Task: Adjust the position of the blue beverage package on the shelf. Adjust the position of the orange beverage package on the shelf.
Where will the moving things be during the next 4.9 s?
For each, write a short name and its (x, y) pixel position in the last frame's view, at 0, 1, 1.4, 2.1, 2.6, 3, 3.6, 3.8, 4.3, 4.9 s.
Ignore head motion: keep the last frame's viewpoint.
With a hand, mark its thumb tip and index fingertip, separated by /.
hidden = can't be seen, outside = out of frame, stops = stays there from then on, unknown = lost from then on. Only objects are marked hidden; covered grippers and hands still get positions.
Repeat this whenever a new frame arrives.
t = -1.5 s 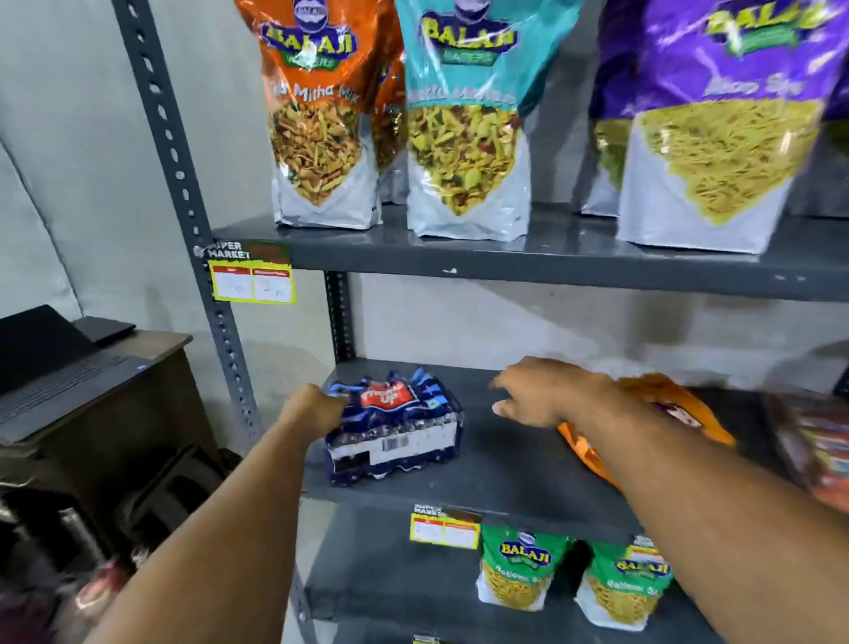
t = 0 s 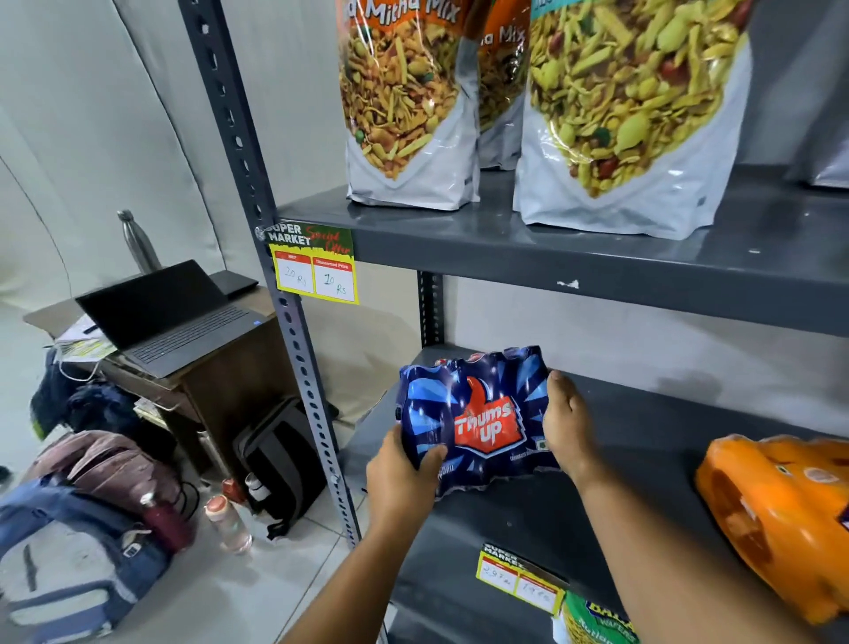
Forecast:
blue Thums Up bottle pack: (478, 420) (482, 438) (458, 439) (445, 440) stops
orange Fanta bottle pack: (785, 518) (785, 518) (785, 518) (785, 518) (785, 518) (785, 518) outside outside outside outside
left hand: (440, 444)/(422, 435) (428, 484)/(418, 451) (400, 464)/(403, 437) (387, 460)/(390, 426) (388, 475)/(387, 429) (376, 497)/(369, 467) (768, 522)/(759, 539) (808, 550)/(779, 524) (748, 588)/(759, 523) (773, 554)/(773, 527)
right hand: (552, 373)/(533, 390) (570, 432)/(540, 420) (543, 457)/(532, 431) (526, 471)/(528, 438) (525, 468)/(531, 440) (557, 464)/(563, 438) outside outside outside outside

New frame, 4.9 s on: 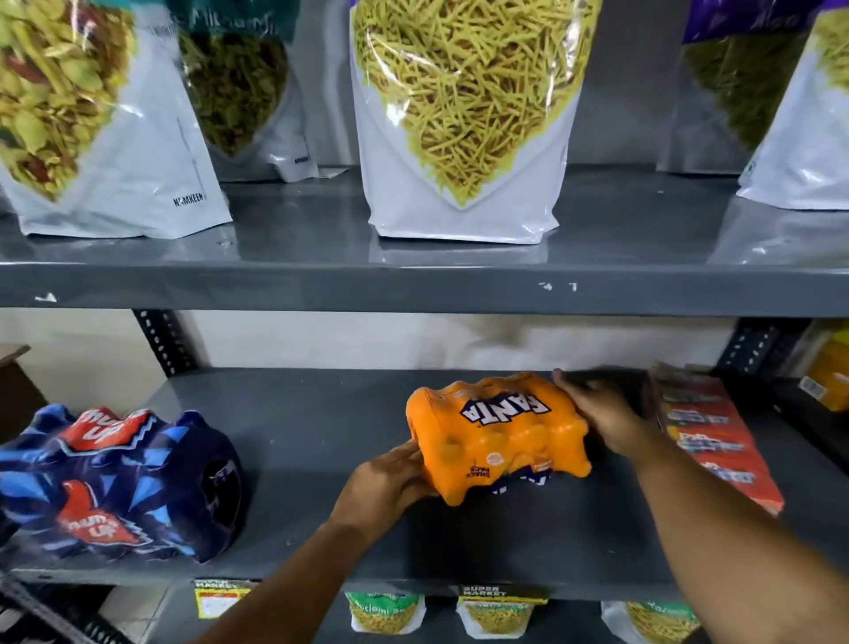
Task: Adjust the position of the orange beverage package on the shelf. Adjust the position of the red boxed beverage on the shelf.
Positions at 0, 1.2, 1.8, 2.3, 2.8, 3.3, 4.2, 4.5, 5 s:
orange Fanta bottle pack: (497, 436) (492, 411) (477, 458) (468, 488) (463, 487) (464, 495) (487, 489) stops
red juice carton pack: (711, 436) (711, 436) (711, 436) (711, 436) (711, 436) (711, 436) (712, 454) (711, 452) (730, 446)
left hand: (436, 486)/(440, 463) (437, 434)/(419, 428) (382, 466)/(399, 458) (367, 497)/(388, 496) (367, 497)/(382, 487) (363, 488)/(379, 484) (746, 473)/(705, 484) (723, 486)/(699, 482) (752, 487)/(703, 450)
right hand: (549, 371)/(551, 395) (534, 366)/(526, 376) (556, 428)/(529, 436) (549, 466)/(525, 468) (553, 471)/(529, 476) (554, 455)/(536, 480) (648, 377)/(661, 377) (646, 380)/(668, 391) (696, 368)/(696, 354)

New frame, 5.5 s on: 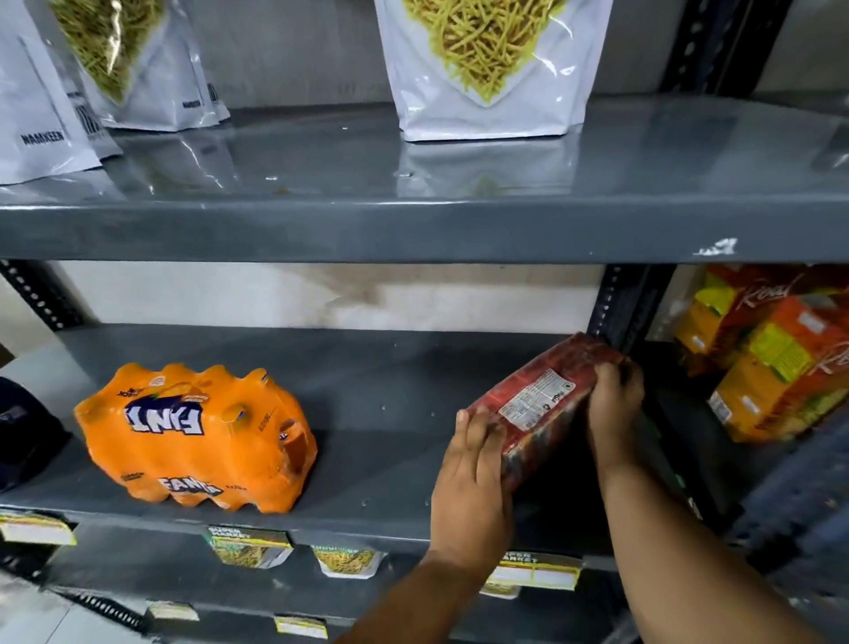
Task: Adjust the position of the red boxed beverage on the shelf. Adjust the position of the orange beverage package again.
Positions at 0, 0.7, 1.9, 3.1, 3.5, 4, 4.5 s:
red juice carton pack: (541, 409) (533, 415) (525, 436) (528, 463) (536, 460) (568, 460) (568, 460)
left hand: (509, 478)/(499, 426) (479, 452)/(470, 408) (411, 442)/(439, 435) (410, 471)/(449, 457) (406, 466)/(438, 457) (36, 485)/(63, 469) (72, 449)/(130, 475)
right hand: (600, 367)/(601, 353) (609, 388)/(614, 371) (678, 456)/(632, 494) (685, 506)/(643, 537) (681, 511)/(628, 497) (313, 486)/(337, 430) (239, 455)/(257, 442)

